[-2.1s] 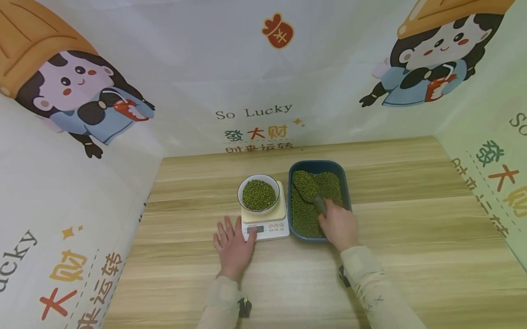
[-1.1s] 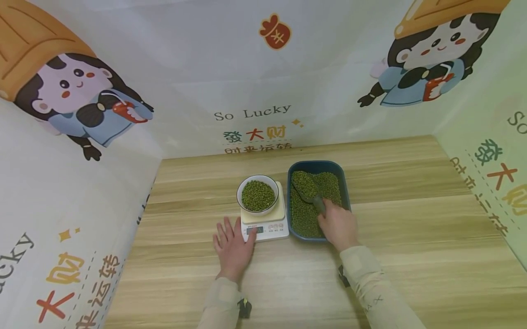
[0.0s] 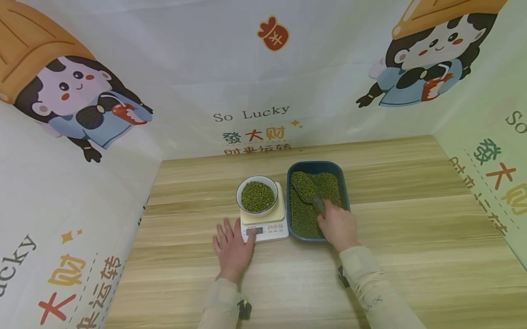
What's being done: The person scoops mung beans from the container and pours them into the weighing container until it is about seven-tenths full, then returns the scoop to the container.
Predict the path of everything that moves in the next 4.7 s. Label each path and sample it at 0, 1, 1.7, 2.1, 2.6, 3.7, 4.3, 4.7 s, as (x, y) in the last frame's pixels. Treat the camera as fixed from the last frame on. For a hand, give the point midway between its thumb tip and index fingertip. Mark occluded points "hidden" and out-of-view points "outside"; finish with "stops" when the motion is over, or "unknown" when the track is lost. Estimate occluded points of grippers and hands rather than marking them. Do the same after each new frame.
gray plastic scoop: (309, 193) (309, 192) (309, 192) (309, 192) (309, 193) (309, 191) (311, 183) (309, 181)

